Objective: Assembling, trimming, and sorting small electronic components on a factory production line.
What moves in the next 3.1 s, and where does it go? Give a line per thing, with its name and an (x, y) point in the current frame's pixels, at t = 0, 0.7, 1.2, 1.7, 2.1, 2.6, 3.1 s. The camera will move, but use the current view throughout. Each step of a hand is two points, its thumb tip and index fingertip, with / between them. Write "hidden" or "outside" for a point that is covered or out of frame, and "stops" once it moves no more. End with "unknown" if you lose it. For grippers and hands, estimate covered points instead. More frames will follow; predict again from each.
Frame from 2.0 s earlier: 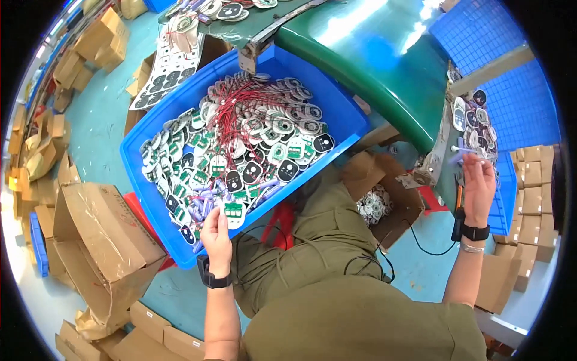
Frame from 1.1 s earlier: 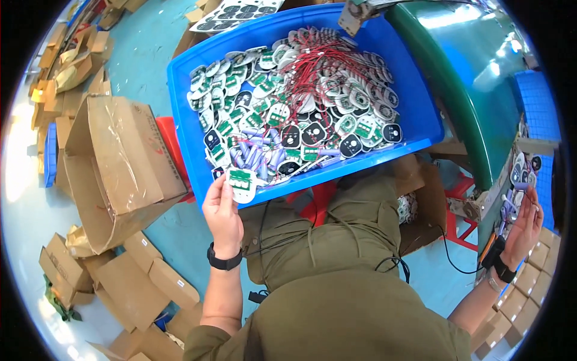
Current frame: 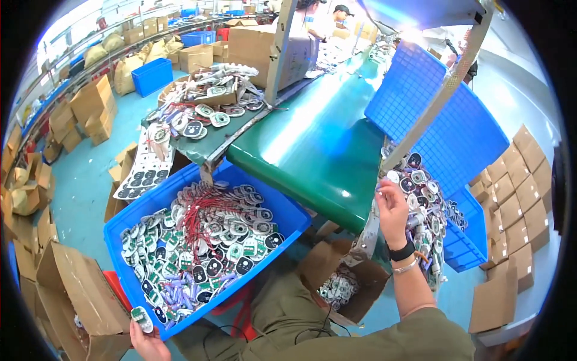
white and green circuit board: (142, 319) (161, 326) (156, 312) (180, 300) (164, 288) (159, 269) (154, 247)
purple battery with wire lead: (379, 187) (390, 176) (398, 168) (329, 126) (338, 78) (391, 8) (420, 33)
left hand: (133, 323)/(134, 315) (149, 327)/(150, 319) (146, 314)/(147, 306) (169, 302)/(172, 302) (154, 298)/(158, 289) (139, 271)/(145, 268) (144, 248)/(153, 249)
right hand: (380, 195)/(381, 191) (391, 194)/(392, 191) (423, 167)/(423, 162) (352, 125)/(353, 122) (356, 70)/(359, 69) (407, 0)/outside (431, 22)/(434, 21)

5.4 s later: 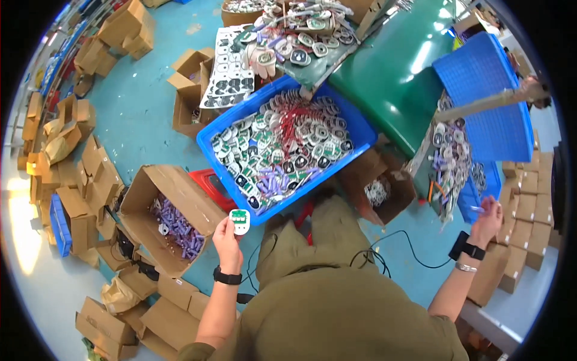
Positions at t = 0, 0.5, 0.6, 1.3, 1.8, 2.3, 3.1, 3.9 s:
white and green circuit board: (239, 221) (230, 248) (242, 246) (414, 179) (434, 172) (434, 172) hidden hidden
purple battery with wire lead: (477, 209) (464, 226) (463, 231) (441, 295) (424, 320) (474, 289) (492, 265) (515, 213)
left hand: (230, 220)/(234, 216) (223, 244)/(227, 240) (234, 241)/(237, 238) (397, 166)/(397, 166) (401, 166)/(399, 166) (426, 259)/(422, 257) (474, 241)/(469, 236) (517, 214)/(514, 214)
right hand: (501, 204)/(499, 202) (486, 222)/(486, 221) (485, 229)/(484, 227) (455, 294)/(454, 293) (434, 322)/(433, 321) (479, 288)/(478, 289) (497, 263)/(496, 264) (521, 209)/(521, 208)

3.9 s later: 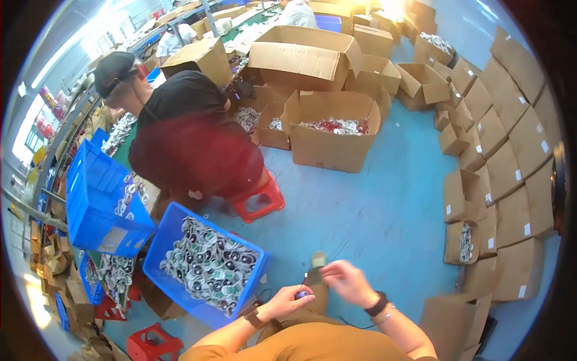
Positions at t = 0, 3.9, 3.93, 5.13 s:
purple battery with wire lead: (301, 294) (215, 78) (212, 77) (202, 77)
left hand: (313, 295)/(310, 293) (216, 77)/(218, 78) (212, 76)/(214, 77) (202, 78)/(199, 79)
right hand: (331, 277)/(331, 274) (207, 59)/(200, 58) stops

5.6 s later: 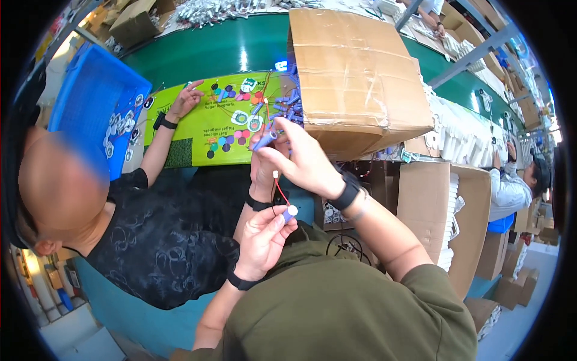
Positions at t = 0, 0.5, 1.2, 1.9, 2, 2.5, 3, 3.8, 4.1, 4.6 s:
purple battery with wire lead: (289, 214) (272, 219) (285, 223) (263, 249) (260, 252) (244, 270) (261, 296) (295, 221) (300, 209) (283, 197)
purple battery with wire lead: (264, 141) (286, 168) hidden hidden hidden (249, 274) (269, 291) (298, 228) (303, 216) (289, 201)
left hand: (278, 220)/(284, 207) (261, 221)/(268, 212) (276, 209)/(282, 200) (270, 211)/(286, 204) (269, 217)/(283, 211) (240, 273)/(245, 262) (265, 292)/(266, 280) (291, 225)/(297, 215) (301, 211)/(303, 203) (286, 197)/(287, 189)
right hand: (271, 154)/(278, 125) (297, 166)/(297, 162) (292, 218)/(289, 210) (286, 223)/(285, 217) (281, 234)/(282, 229) (265, 290)/(263, 264) (268, 290)/(257, 281) (357, 226)/(339, 197) (442, 6)/outside unknown

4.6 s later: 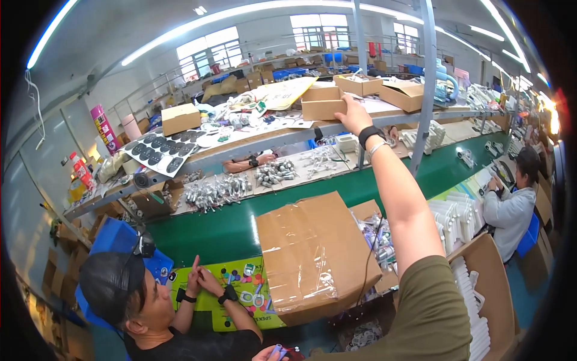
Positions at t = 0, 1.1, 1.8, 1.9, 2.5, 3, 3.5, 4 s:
purple battery with wire lead: (275, 352) (291, 310) (310, 264) (310, 264) (310, 264) (308, 257) (317, 253) (327, 248)
purple battery with wire lead: (282, 354) (300, 317) (316, 268) stops
small shallow cardboard tray: (324, 105) (308, 264) (322, 261) (319, 259) (317, 252) stops
left hand: (278, 352)/(281, 346) (286, 315)/(294, 305) (300, 340)/(303, 333) (300, 347)/(303, 341) outside/(302, 360) outside (301, 360)/(305, 357) outside/(298, 360)
right hand: (337, 115)/(343, 98) (350, 282)/(350, 270) (355, 286)/(357, 274) (353, 282)/(355, 271) (342, 264)/(334, 243) (319, 272)/(311, 263) (307, 278)/(304, 260) outside/(315, 360)

